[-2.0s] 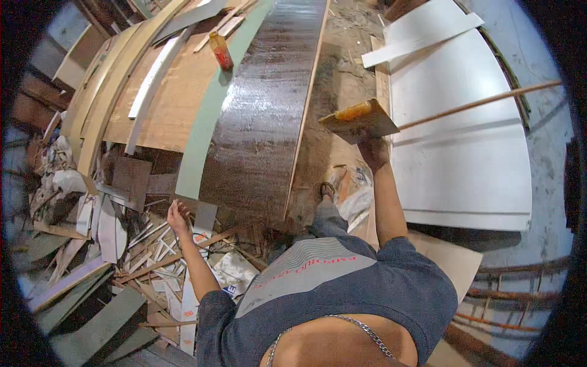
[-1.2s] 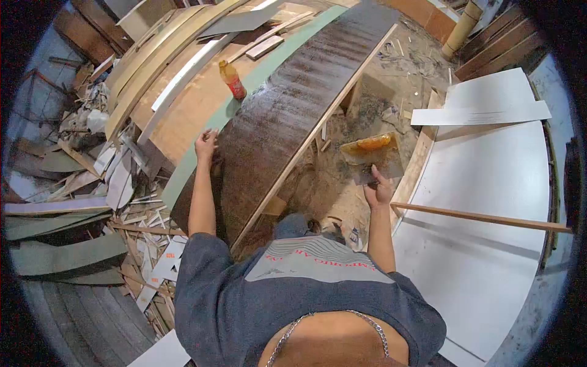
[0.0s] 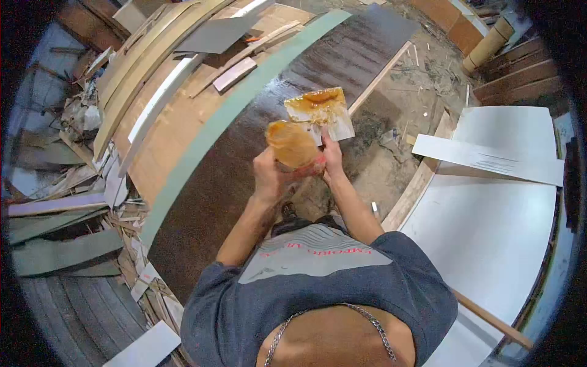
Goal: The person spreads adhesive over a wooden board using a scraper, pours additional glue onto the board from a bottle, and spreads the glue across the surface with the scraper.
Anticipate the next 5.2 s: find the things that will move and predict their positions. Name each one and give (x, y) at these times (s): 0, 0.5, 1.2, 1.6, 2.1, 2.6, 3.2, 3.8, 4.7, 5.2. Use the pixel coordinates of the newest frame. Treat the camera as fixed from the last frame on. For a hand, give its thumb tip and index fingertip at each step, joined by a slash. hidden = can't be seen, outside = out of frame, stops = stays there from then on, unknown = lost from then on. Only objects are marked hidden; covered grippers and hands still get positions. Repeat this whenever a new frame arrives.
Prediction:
flat glue scraper: (320, 114) (379, 125) (369, 117) (390, 116) (399, 122) (395, 120) (390, 122) (383, 128) (324, 83) (364, 31)
glue bottle with red label: (295, 150) (395, 155) (383, 145) (398, 139) (407, 145) (402, 143) (394, 146) (378, 145) (319, 108) (288, 33)
long dark brown laminate sheet: (263, 124) (263, 124) (263, 124) (262, 134) (268, 120) (253, 134) (261, 124) (228, 89) (232, 68) (232, 68)
left hand: (302, 157)/(289, 141) (393, 168)/(380, 140) (393, 166)/(378, 132) (310, 160)/(290, 141) (296, 153)/(289, 151) (251, 114)/(242, 113) (235, 87)/(233, 88) (178, 78)/(177, 79) (276, 122)/(270, 73) (309, 37)/(295, 36)
right hand: (327, 127)/(320, 119) (387, 145)/(373, 144) (377, 143)/(364, 136) (398, 135)/(386, 128) (407, 142)/(395, 136) (399, 139)/(389, 137) (396, 146)/(383, 141) (380, 144)/(373, 142) (326, 96)/(316, 94) (371, 33)/(363, 36)

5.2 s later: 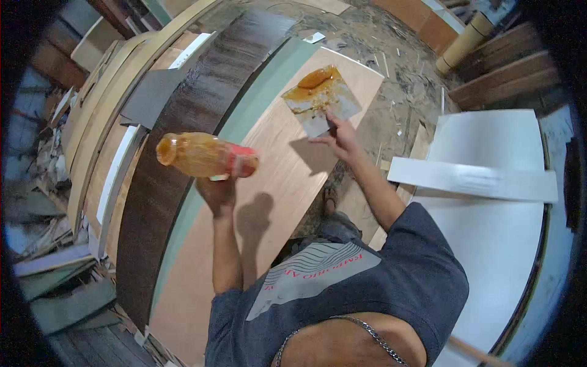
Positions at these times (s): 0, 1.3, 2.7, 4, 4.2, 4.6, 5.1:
flat glue scraper: (321, 100) (327, 52) (329, 52) (346, 56) (325, 45) (322, 48) (339, 54)
glue bottle with red label: (207, 156) (230, 100) stops
left hand: (237, 156)/(219, 151) (248, 100)/(228, 104) (255, 112)/(247, 122) stops
right hand: (330, 106)/(320, 105) (341, 52)/(329, 48) (338, 52)/(328, 51) (357, 48)/(347, 48) (338, 40)/(328, 40) (336, 40)/(326, 43) (348, 40)/(340, 46)

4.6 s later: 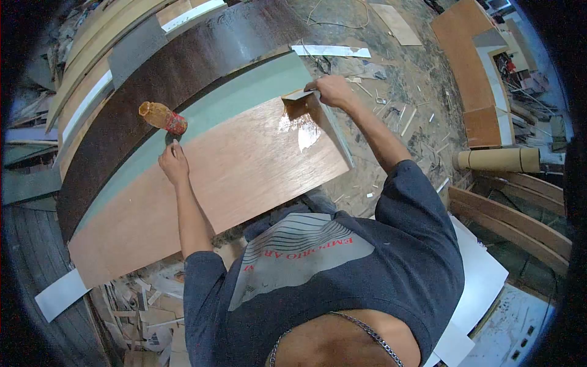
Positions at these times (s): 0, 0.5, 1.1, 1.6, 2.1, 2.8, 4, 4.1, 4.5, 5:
flat glue scraper: (298, 95) (312, 115) (344, 173) (342, 175) (286, 112) (272, 132) (331, 211) (322, 201) (267, 137) (258, 119)
left hand: (176, 142)/(175, 146) (177, 143)/(175, 146) (178, 144)/(175, 146) (177, 149)/(176, 148) (177, 152)/(174, 149) (178, 152)/(174, 149) (178, 153)/(174, 147) (177, 154)/(173, 147) (146, 168)/(146, 165) (149, 166)/(148, 164)
right hand: (323, 93)/(309, 89) (337, 102)/(322, 104) (371, 174)/(357, 172) (366, 194)/(356, 180) (305, 116)/(289, 106) (289, 135)/(277, 127) (352, 219)/(343, 211) (346, 216)/(335, 205) (294, 147)/(276, 132) (271, 126)/(263, 115)

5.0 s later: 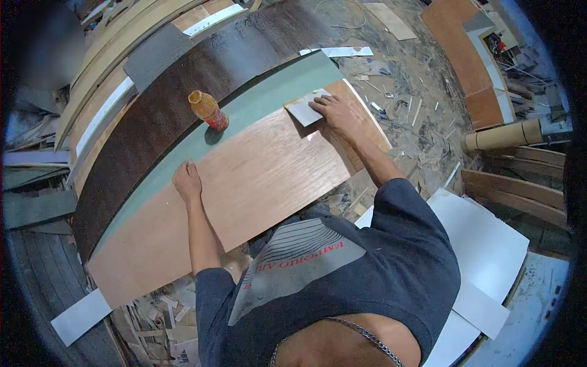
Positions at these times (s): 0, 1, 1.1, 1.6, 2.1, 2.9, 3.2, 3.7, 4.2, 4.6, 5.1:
flat glue scraper: (307, 107) (301, 109) (307, 117) (366, 207) (319, 173) (278, 158) (279, 125) (277, 131) (341, 223) (308, 191) (258, 135)
left hand: (191, 163)/(188, 162) (189, 163)/(188, 163) (189, 164)/(187, 163) (190, 165)/(188, 166) (185, 166)/(185, 165) (185, 164)/(184, 164) (184, 165)/(184, 164) (184, 164)/(183, 163) (182, 167)/(183, 168) (175, 176)/(174, 171) (174, 174)/(173, 172)
right hand: (320, 113)/(312, 103) (324, 102)/(314, 99) (327, 108)/(316, 106) (375, 201)/(366, 197) (340, 189)/(329, 176) (293, 160)/(284, 152) (301, 127)/(287, 118) (303, 126)/(290, 123) (359, 217)/(352, 211) (324, 210)/(318, 197) (272, 145)/(263, 130)

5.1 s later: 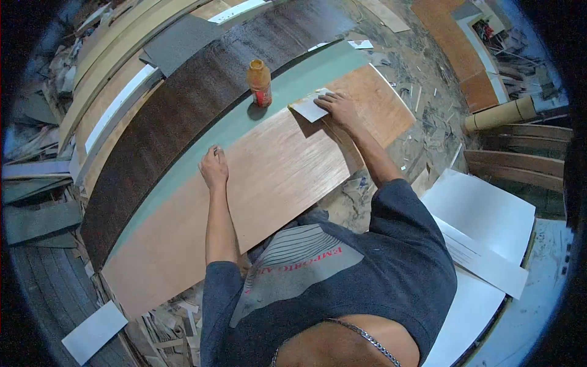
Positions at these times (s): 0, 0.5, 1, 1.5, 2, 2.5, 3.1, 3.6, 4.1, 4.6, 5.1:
flat glue scraper: (311, 106) (304, 158) (307, 99) (341, 157) (361, 206) (292, 128) (283, 157) (292, 107) (300, 145) (356, 225) (296, 185)
left hand: (220, 148)/(216, 148) (219, 148)/(217, 148) (219, 148)/(217, 148) (220, 148)/(217, 148) (208, 167)/(203, 160) (182, 181)/(179, 179) (182, 179)/(179, 178) (182, 180)/(180, 179) (182, 180)/(181, 180) (183, 180)/(180, 178) (182, 188)/(180, 185)
right hand: (324, 114)/(317, 100) (318, 157)/(307, 152) (324, 97)/(320, 94) (365, 147)/(352, 146) (378, 222)/(370, 211) (311, 133)/(296, 122) (303, 159)/(289, 150) (309, 108)/(304, 102) (325, 134)/(311, 135) (372, 222)/(367, 215) (317, 196)/(303, 181)

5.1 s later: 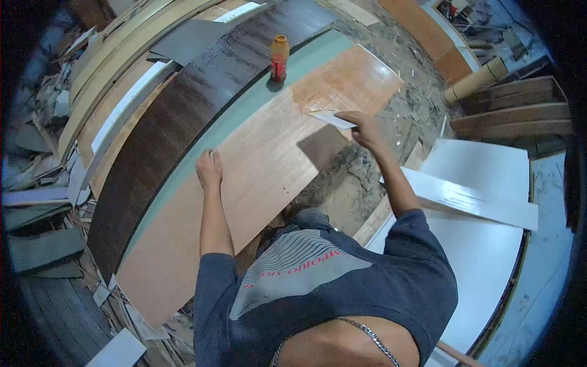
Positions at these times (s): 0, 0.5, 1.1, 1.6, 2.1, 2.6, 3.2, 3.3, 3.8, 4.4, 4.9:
flat glue scraper: (331, 119) (291, 93) (293, 95) (288, 98) (338, 141) (344, 151) (280, 104) (277, 104) (273, 131) (274, 109) (338, 171)
left hand: (215, 150)/(211, 151) (215, 149)/(210, 151) (214, 149)/(211, 151) (214, 149)/(211, 150) (214, 151)/(212, 152) (202, 162)/(197, 159) (192, 168)/(190, 169) (191, 167)/(190, 168) (191, 166)/(190, 169) stops
right hand: (350, 127)/(338, 113) (304, 97)/(294, 88) (309, 96)/(299, 92) (306, 90)/(298, 89) (358, 129)/(348, 131) (363, 160)/(354, 154) (295, 105)/(283, 98) (291, 106)/(280, 98) (290, 126)/(279, 123) (289, 106)/(285, 104) (355, 174)/(349, 172)

